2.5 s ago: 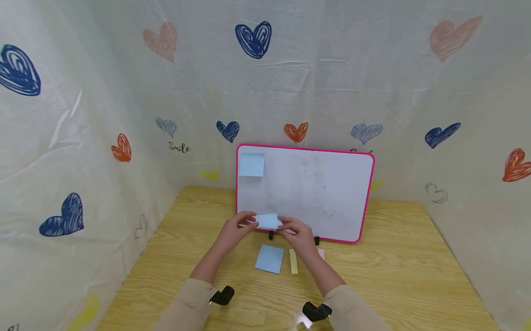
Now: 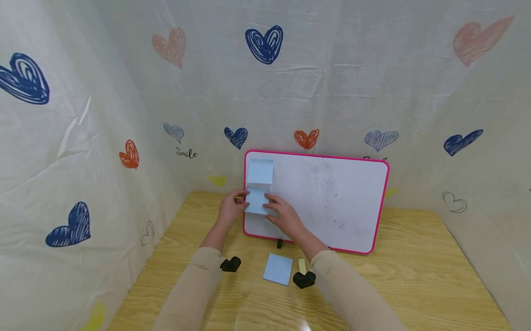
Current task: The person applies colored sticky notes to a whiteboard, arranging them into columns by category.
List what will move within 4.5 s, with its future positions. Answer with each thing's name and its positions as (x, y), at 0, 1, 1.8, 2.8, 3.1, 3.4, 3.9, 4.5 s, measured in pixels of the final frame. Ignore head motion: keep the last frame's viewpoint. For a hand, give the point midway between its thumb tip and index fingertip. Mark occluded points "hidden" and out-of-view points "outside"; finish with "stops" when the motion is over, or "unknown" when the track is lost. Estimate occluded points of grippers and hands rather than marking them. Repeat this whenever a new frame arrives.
right hand: (261, 214) (262, 214) (261, 213) (256, 214) (258, 214) (259, 214) (263, 216) (270, 228)

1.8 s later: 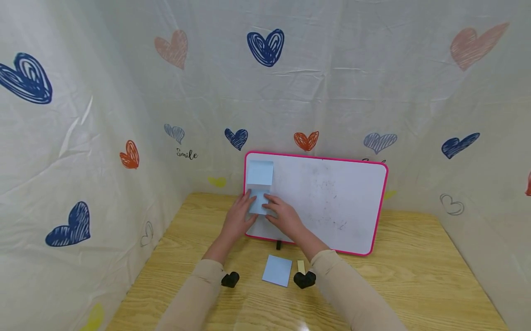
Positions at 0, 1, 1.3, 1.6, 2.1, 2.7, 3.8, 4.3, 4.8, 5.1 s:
right hand: (261, 214) (256, 216) (257, 215) (258, 216) (263, 218) (270, 229) (281, 265) (281, 271) stops

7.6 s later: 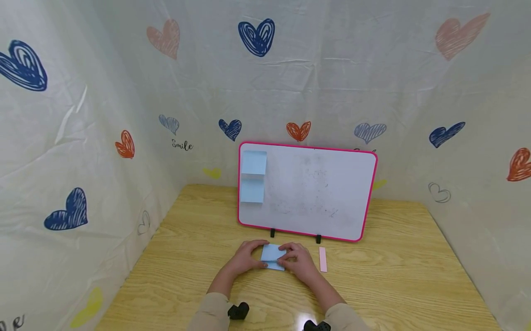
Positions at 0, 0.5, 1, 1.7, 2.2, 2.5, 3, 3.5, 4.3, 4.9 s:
light blue square sticky note: (273, 253) (274, 253) (274, 250) (275, 249) (277, 246) (278, 245) (278, 245) (280, 243) (282, 241) (285, 239)
right hand: (275, 265) (277, 262) (279, 259) (281, 253) (282, 250) (284, 249) (285, 248) (287, 250) (287, 249) (290, 248)

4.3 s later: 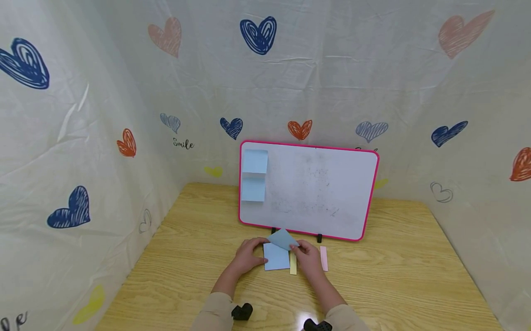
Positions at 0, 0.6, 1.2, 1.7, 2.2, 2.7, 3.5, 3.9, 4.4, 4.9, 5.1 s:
light blue square sticky note: (283, 240) (286, 238) (290, 236) (286, 237) (286, 235) (286, 234) (282, 228) (271, 226) (261, 222) (255, 220) (254, 219)
left hand: (266, 254) (266, 254) (266, 253) (266, 254) (266, 254) (266, 254) (262, 243) (254, 232) (251, 224) (248, 221) (246, 218)
right hand: (288, 247) (291, 246) (294, 244) (291, 244) (290, 244) (291, 243) (286, 239) (279, 234) (267, 231) (262, 227) (261, 225)

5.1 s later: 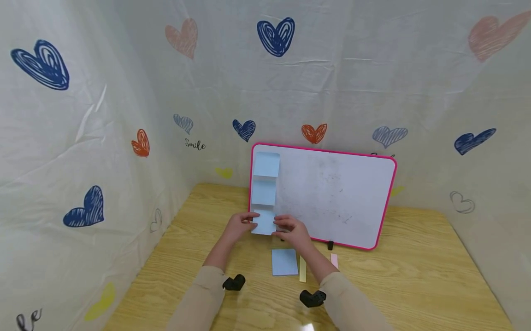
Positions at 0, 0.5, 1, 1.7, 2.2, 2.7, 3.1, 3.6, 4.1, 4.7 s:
right hand: (271, 230) (268, 223) (267, 221) (268, 218) (268, 218) (269, 219) (267, 222) (263, 226) (260, 230) (265, 230)

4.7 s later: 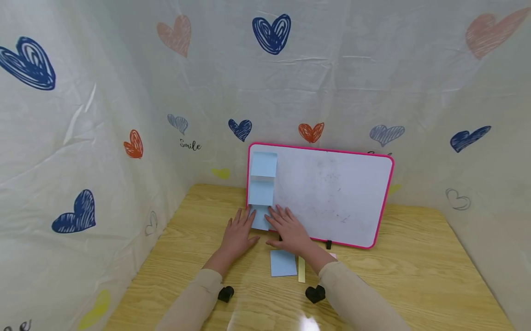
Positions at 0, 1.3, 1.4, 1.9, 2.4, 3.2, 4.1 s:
left hand: (254, 226) (287, 248) (291, 251) (304, 265) (304, 271) stops
right hand: (263, 231) (302, 251) (305, 254) (308, 266) (306, 271) stops

